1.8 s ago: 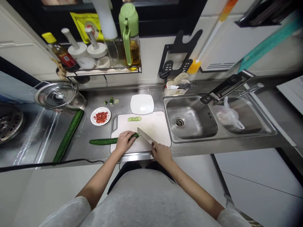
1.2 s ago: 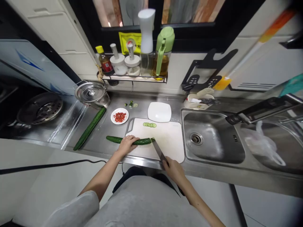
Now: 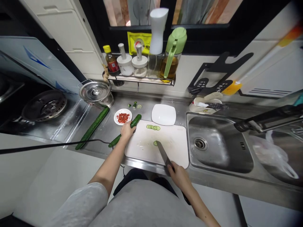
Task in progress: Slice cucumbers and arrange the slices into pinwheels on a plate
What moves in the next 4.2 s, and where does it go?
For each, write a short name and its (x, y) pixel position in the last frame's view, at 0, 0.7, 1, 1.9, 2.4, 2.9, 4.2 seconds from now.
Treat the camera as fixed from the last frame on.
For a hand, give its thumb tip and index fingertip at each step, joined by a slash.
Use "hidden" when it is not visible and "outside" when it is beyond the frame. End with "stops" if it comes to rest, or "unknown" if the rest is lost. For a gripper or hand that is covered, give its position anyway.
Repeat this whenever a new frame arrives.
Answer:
kitchen knife: (164, 155) (170, 156) (171, 155) (162, 155) (160, 155) stops
left hand: (136, 127)/(132, 121) (148, 139)/(148, 135) (156, 144)/(156, 141) (147, 142)/(149, 140) stops
right hand: (170, 165)/(169, 167) (174, 166)/(173, 168) (176, 166)/(175, 169) (169, 164)/(168, 164) (166, 163)/(166, 163) stops

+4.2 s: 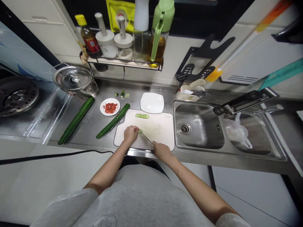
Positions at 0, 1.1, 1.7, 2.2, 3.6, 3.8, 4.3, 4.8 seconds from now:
kitchen knife: (148, 139) (155, 143) (158, 137) (162, 134) (150, 141) (149, 140) stops
cucumber slice: (141, 132) (140, 132) (127, 131) (123, 132) stops
left hand: (136, 130)/(138, 130) (137, 131)/(138, 130) (124, 130)/(125, 128) (137, 122)/(137, 119) (137, 129)/(138, 128) stops
right hand: (156, 147)/(154, 146) (161, 150)/(159, 150) (163, 145)/(162, 146) (166, 142)/(165, 142) (156, 149)/(155, 148) (155, 148)/(155, 147) stops

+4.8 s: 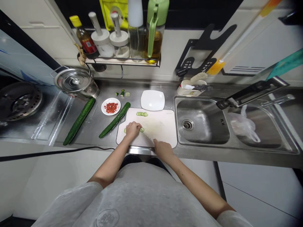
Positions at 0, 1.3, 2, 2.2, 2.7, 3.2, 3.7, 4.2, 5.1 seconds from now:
kitchen knife: (150, 137) (155, 141) (157, 141) (157, 141) (158, 139) (162, 135) (163, 135) (159, 136) (150, 136)
cucumber slice: (142, 129) (142, 130) (127, 131) stops
left hand: (139, 128)/(141, 128) (141, 129)/(141, 128) (126, 130)/(125, 129) (124, 129)/(125, 129) (129, 125)/(129, 123) (145, 116)/(145, 113) (145, 115)/(148, 114) (140, 128)/(144, 127) (138, 127)/(140, 126)
right hand: (157, 145)/(155, 143) (163, 149)/(161, 148) (163, 149)/(160, 149) (164, 149)/(160, 149) (164, 146)/(162, 147) (167, 143)/(165, 143) (168, 143)/(167, 144) (164, 143)/(164, 142) (157, 143)/(157, 142)

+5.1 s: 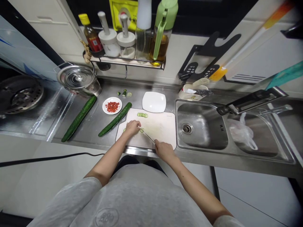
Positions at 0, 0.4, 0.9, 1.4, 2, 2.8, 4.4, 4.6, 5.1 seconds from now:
kitchen knife: (150, 137) (150, 138) (150, 138) (153, 139) (162, 138) (159, 139) (161, 134) (159, 134) (151, 140)
cucumber slice: (142, 131) (142, 130) (142, 130) (143, 130) (142, 130) (126, 130) hidden (125, 130) hidden
left hand: (138, 128)/(140, 126) (139, 128)/(142, 127) (139, 128)/(142, 128) (140, 129)/(142, 128) (140, 130)/(141, 130) (123, 130)/(124, 129) unknown
right hand: (157, 145)/(156, 144) (157, 145)/(156, 143) (160, 145)/(156, 143) (162, 149)/(159, 146) (166, 146)/(166, 146) (164, 145)/(164, 146) (165, 141)/(165, 141) (164, 142)/(164, 143) (156, 148)/(156, 148)

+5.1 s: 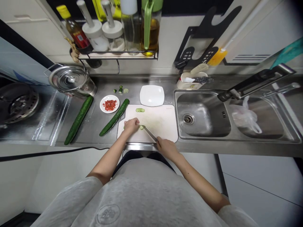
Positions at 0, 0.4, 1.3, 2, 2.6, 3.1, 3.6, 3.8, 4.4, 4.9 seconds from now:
kitchen knife: (151, 134) (150, 135) (149, 135) (152, 137) (155, 138) (155, 137) (159, 131) (162, 132) stops
cucumber slice: (141, 127) (142, 127) (142, 127) (142, 127) (132, 127) (126, 127) stops
left hand: (138, 125)/(138, 124) (139, 125)/(138, 124) (139, 125)/(138, 124) (139, 127)/(140, 126) (133, 126)/(131, 126) (124, 127)/(124, 127) (133, 118)/(134, 118) (140, 113)/(140, 112) (144, 110)/(142, 110) (143, 110)/(142, 109)
right hand: (158, 142)/(158, 142) (156, 142)/(156, 141) (158, 143)/(155, 140) (162, 146)/(159, 144) (162, 145)/(161, 145) (162, 143)/(160, 144) (165, 139)/(165, 139) (167, 139)/(167, 138) stops

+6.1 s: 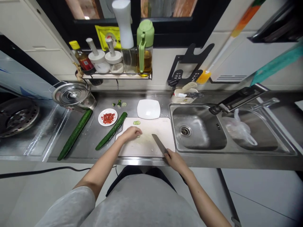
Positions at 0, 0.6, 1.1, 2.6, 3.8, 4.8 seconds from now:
kitchen knife: (161, 146) (149, 148) (149, 146) (150, 147) (157, 143) (157, 143)
left hand: (138, 132)/(141, 132) (136, 137)/(137, 137) stops
right hand: (165, 154)/(165, 154) (156, 154)/(156, 154) (155, 153)/(155, 153) (160, 157)/(157, 154) (161, 151)/(162, 150) (161, 150)/(162, 148)

